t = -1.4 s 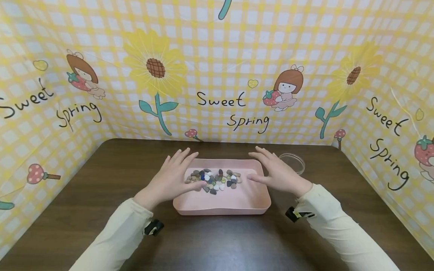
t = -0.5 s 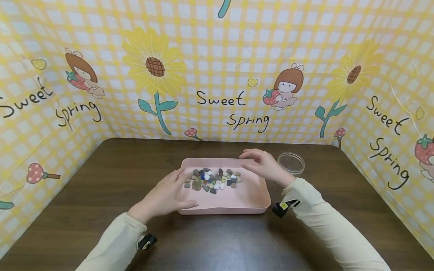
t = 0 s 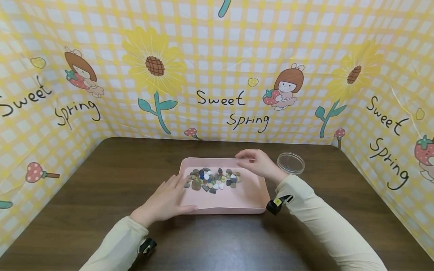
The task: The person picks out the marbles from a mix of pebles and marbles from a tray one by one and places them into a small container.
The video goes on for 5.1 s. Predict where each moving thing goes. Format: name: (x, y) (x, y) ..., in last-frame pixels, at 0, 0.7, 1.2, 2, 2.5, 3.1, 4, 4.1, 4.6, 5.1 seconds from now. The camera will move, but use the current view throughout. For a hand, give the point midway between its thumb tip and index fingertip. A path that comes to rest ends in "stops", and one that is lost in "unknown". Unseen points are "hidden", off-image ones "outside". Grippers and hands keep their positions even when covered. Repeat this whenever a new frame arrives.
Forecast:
right hand: (229, 160) (222, 155) (220, 161) (219, 168) (220, 174) stops

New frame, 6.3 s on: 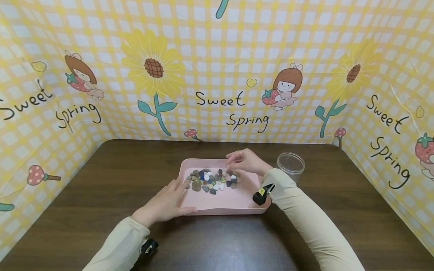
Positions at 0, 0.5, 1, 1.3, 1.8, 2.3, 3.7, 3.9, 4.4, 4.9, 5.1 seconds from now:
small glass marble: (227, 167) (229, 166) (232, 165) (235, 165) (241, 164) (246, 160) (272, 155) (275, 153) (285, 152) (287, 154) (287, 156)
right hand: (220, 166) (222, 164) (226, 164) (228, 165) (233, 164) (239, 161) (264, 154) (267, 153) (276, 150) (279, 152) (280, 154)

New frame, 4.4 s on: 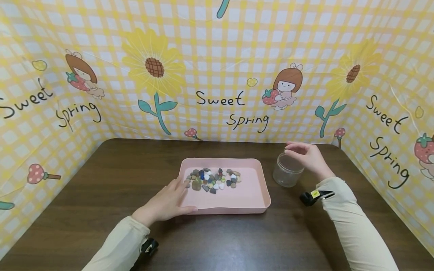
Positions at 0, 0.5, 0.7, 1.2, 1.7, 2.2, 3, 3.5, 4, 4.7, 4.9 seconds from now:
right hand: (276, 150) (279, 152) (280, 154) (280, 156) (280, 157) (271, 147) (240, 149) (231, 155) (225, 163) (224, 171) (223, 171)

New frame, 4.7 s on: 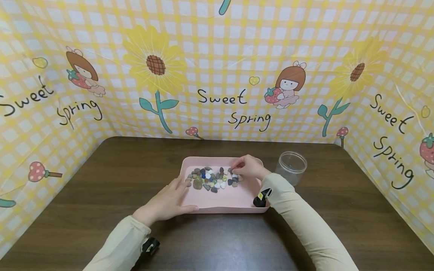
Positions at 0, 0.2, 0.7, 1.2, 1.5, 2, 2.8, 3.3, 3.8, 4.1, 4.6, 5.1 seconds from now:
dark glass marble: (230, 172) (230, 172) (230, 172) (229, 172) (228, 170) (228, 167) (230, 163) (233, 161) (237, 159) (241, 157) (252, 155) (263, 153)
right hand: (225, 170) (224, 170) (224, 172) (223, 173) (221, 171) (220, 167) (224, 162) (227, 161) (230, 158) (234, 157) (244, 155) (255, 153)

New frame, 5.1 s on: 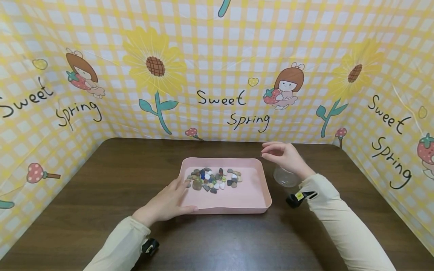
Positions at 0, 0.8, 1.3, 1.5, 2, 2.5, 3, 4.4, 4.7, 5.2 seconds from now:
dark glass marble: (262, 154) (277, 153) (283, 154) (285, 154) (288, 154) (290, 155) (289, 156) hidden hidden hidden
right hand: (254, 154) (268, 152) (274, 152) (277, 152) (280, 153) (283, 154) (283, 156) (250, 150) (239, 150) (225, 156)

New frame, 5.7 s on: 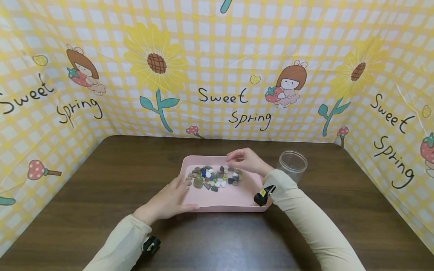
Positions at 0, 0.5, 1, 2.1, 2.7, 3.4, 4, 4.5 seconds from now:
yellow-green glass marble: (225, 176) (225, 176) (224, 177) (226, 173) (229, 168) (233, 165) (240, 163) (246, 160)
right hand: (221, 162) (217, 173) (218, 177) (219, 173) (222, 168) (227, 164) (233, 162) (239, 160)

